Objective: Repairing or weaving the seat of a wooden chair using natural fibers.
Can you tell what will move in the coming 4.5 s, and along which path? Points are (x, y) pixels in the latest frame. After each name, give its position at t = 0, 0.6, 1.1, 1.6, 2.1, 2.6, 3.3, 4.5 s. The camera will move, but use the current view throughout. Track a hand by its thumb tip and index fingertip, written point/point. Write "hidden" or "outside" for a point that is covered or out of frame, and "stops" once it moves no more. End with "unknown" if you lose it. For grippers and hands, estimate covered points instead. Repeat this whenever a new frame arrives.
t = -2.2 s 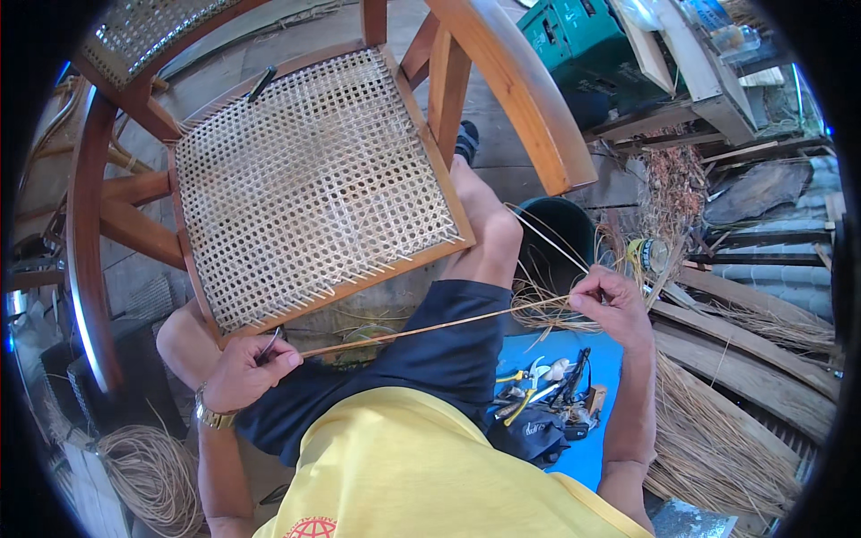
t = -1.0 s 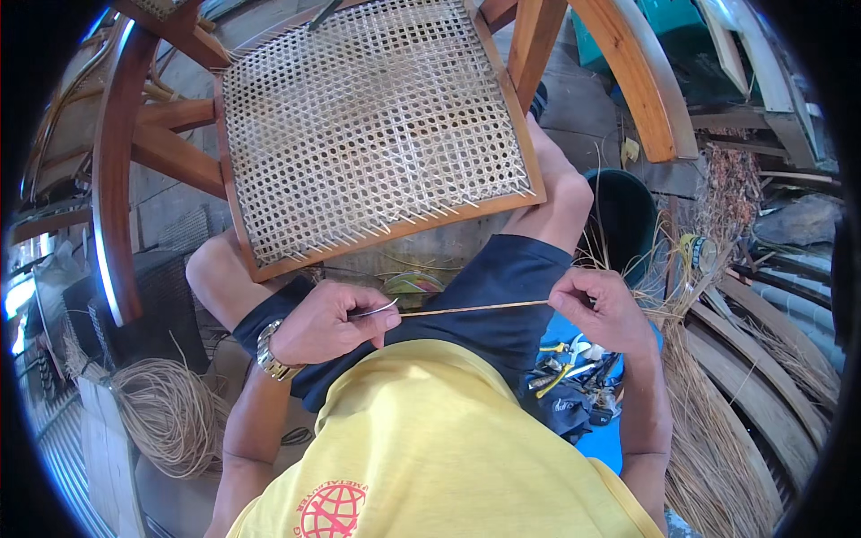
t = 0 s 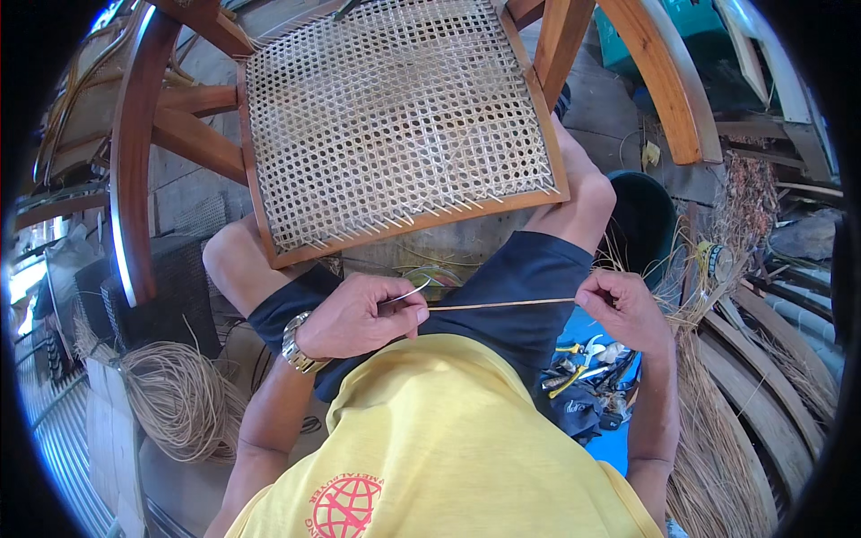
long thin rattan strand: (500, 304) (456, 302) (454, 296) (455, 295) (592, 252) (524, 301) (538, 322) (466, 307)
small knife: (406, 295) (257, 289) (257, 287) (255, 282) (341, 208) (484, 253) (415, 202) (327, 272)
small white lump of wax: (612, 354) (612, 354) (612, 354) (612, 354) (612, 354) (612, 354) (617, 354) (319, 172)
left hand: (424, 315)/(420, 321) (286, 307)/(283, 314) (284, 304)/(284, 313) (285, 300)/(286, 307) (393, 244)/(392, 245) (511, 285)/(508, 282) (455, 222)/(455, 221) (358, 273)/(360, 276)
right hand: (581, 299)/(585, 301) (603, 301)/(606, 302) (606, 291)/(610, 295) (611, 291)/(615, 295) (687, 258)/(692, 242) (531, 317)/(535, 303) (617, 350)/(624, 353) (355, 156)/(346, 142)

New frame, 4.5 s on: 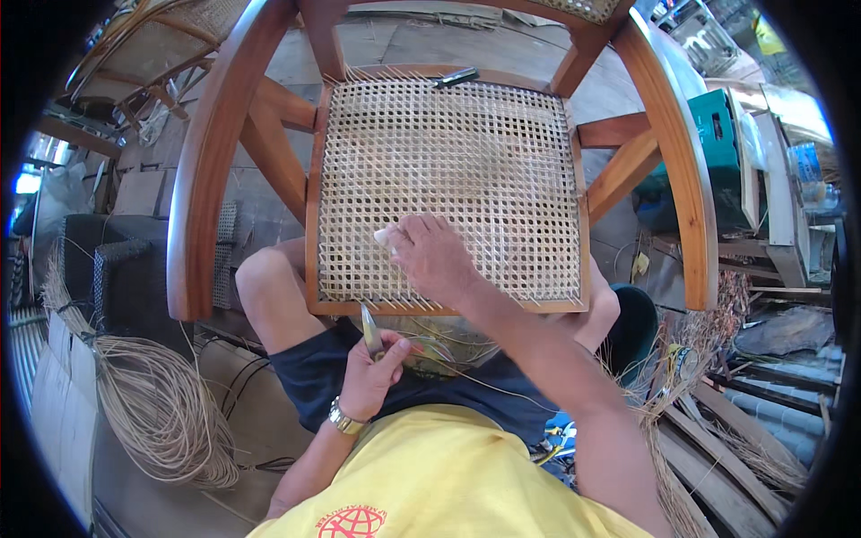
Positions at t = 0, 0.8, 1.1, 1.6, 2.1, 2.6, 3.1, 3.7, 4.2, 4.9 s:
long thin rattan strand: (498, 389) (496, 382) (484, 384) (473, 389) (463, 376) (542, 375) (496, 352) (527, 356) (467, 346) (574, 412)
small knife: (371, 334) (346, 314) (367, 328) (338, 347) (314, 308) (395, 269) (427, 316) (373, 310) (422, 323) (464, 358)
small white lump of wax: (386, 235) (514, 208) (520, 279) (397, 107) (469, 232) (594, 424) (597, 436) stops
left hand: (404, 342)/(402, 344) (386, 326)/(387, 327) (401, 344)/(402, 345) (374, 353)/(377, 355) (348, 320)/(347, 317) (423, 279)/(428, 277) (459, 330)/(462, 328) (416, 322)/(413, 321) (458, 339)/(450, 338) (482, 352)/(483, 351)
right hand: (419, 229)/(414, 213) (532, 219)/(531, 204) (538, 303)/(540, 280) (402, 130)/(405, 126) (465, 250)/(472, 242) (584, 424)/(597, 425) (521, 386)/(523, 346) (711, 372)/(718, 358) (473, 354)/(473, 341) (488, 361)/(483, 354)

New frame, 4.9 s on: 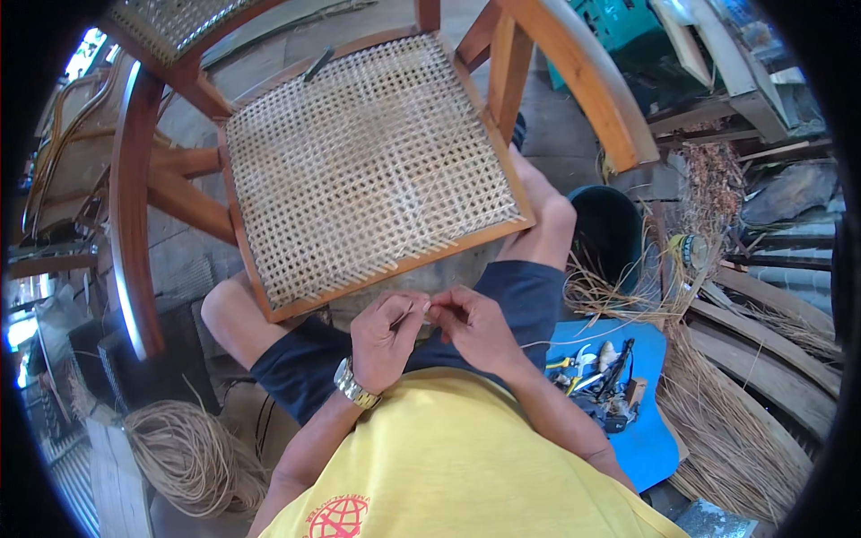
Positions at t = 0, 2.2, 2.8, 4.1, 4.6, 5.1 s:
wooden armchair with woven cane seat: (370, 164) (330, 180) (336, 191) (365, 158) (369, 135) (376, 141)
long thin rattan strand: (545, 343) (631, 209) (606, 172) (636, 145) (645, 138) (645, 151)
small knife: (401, 319) (174, 297) (226, 375) hidden hidden hidden
left hand: (418, 308)/(418, 307) (105, 248)/(153, 219) (148, 361)/(180, 309) (144, 281)/(184, 260) (138, 222)/(177, 206) (144, 248)/(195, 211)
right hand: (434, 314)/(430, 309) (686, 92)/(682, 83) (695, 128)/(692, 113) (662, 40)/(660, 36) (651, 25)/(650, 23) (652, 22)/(652, 21)

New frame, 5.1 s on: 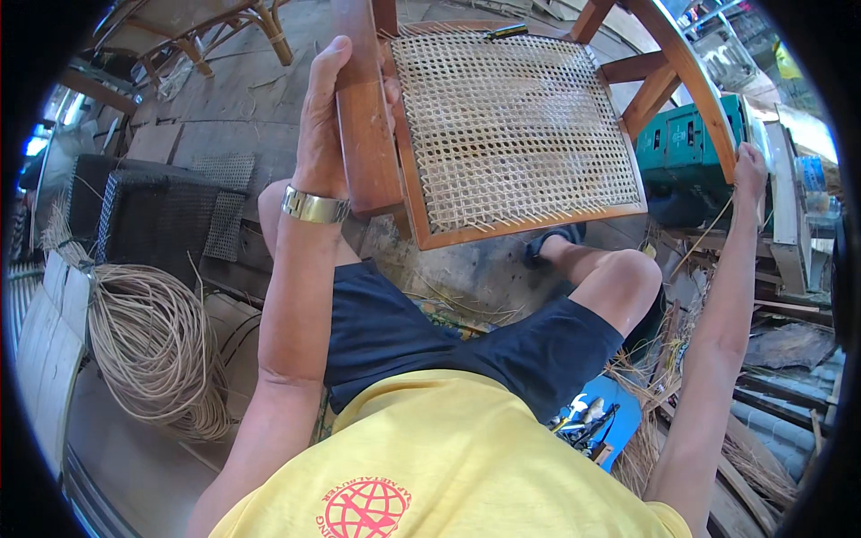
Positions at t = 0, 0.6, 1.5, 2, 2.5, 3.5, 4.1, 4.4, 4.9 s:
wooden armchair with woven cane seat: (511, 128) (508, 152) (514, 144) stops
long thin rattan strand: (700, 239) (701, 236) (601, 309) (592, 302) (591, 297) (605, 304) (594, 296) (599, 298) (581, 262)
left hand: (343, 39)/(394, 60) (328, 152)/(387, 157) (467, 259)/(457, 259) (485, 258)/(472, 247) (483, 242)/(470, 240) (482, 257)/(475, 256) (486, 255)/(469, 258) (492, 254)/(474, 254) (440, 243)/(415, 242)
right hand: (743, 144)/(743, 143) (748, 154)/(747, 152) (525, 267)/(526, 268) (521, 260)/(523, 262) (514, 256)/(517, 256) (516, 251)/(518, 251) (511, 254)/(512, 252) (522, 254)/(525, 252) (497, 240)/(497, 233)

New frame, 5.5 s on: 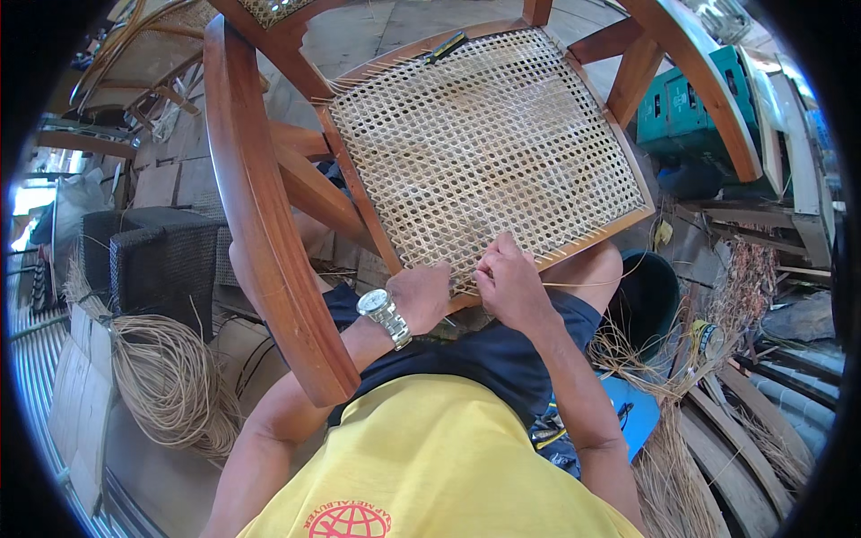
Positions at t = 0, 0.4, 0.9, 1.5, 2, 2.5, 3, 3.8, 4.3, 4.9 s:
long thin rattan strand: (572, 285) (569, 283) (560, 284) (544, 286) (557, 286) (561, 286) (552, 286) (547, 284) (556, 286) (554, 285)
left hand: (443, 291)/(435, 283) (453, 288)/(441, 281) (457, 275)/(440, 278) (359, 246)/(349, 248) (425, 276)/(417, 277) (433, 277)/(426, 276) (430, 271)/(411, 279) (417, 271)/(407, 275) (426, 273)/(415, 283) (421, 283)/(417, 279)
right hand: (480, 274)/(485, 274) (480, 274)/(483, 272) (477, 286)/(476, 277) (447, 281)/(440, 265) (463, 272)/(466, 268) (477, 272)/(481, 265) (458, 285)/(463, 277) (453, 269)/(455, 265) (460, 266)/(466, 266) (464, 266)/(470, 269)

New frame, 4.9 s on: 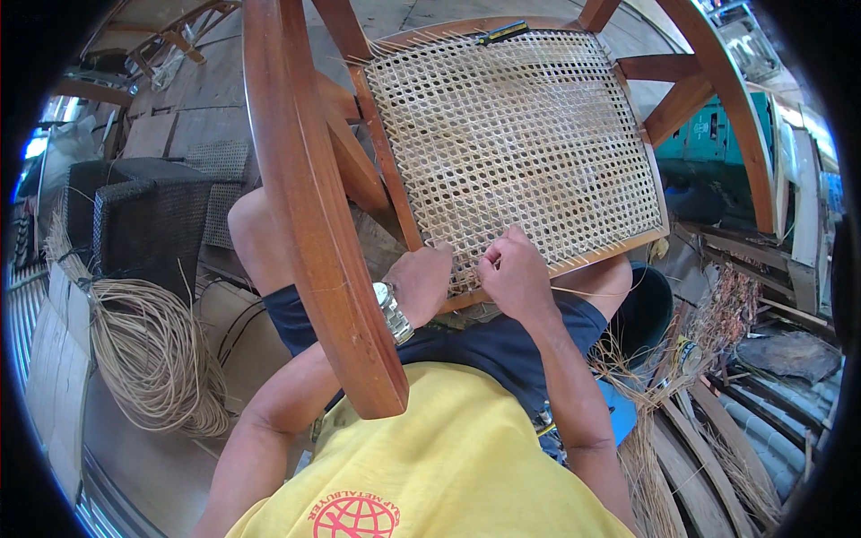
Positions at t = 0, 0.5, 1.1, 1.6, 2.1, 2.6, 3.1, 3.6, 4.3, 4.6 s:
long thin rattan strand: (573, 291) (567, 292) (557, 290) (554, 290) (567, 290) (571, 292) (565, 290) (565, 292) (552, 288) (551, 288)
small knife: hidden hidden hidden (418, 251) hidden hidden hidden hidden (393, 240) (413, 247)
left hand: (439, 269)/(435, 265) (444, 258)/(433, 258) (356, 220)/(339, 227) (415, 250)/(407, 249) (431, 254)/(421, 254) (435, 258)/(425, 256) (444, 247)/(426, 247) (416, 239)/(408, 244) (384, 245)/(381, 241) (409, 246)/(401, 242)
right hand: (486, 259)/(491, 261) (468, 267)/(473, 264) (457, 268)/(458, 245) (457, 255)/(458, 247) (466, 253)/(473, 253) (471, 252)/(477, 254) (459, 264)/(467, 254) (465, 268)/(468, 248) (439, 251)/(442, 244) (441, 245)/(442, 240)

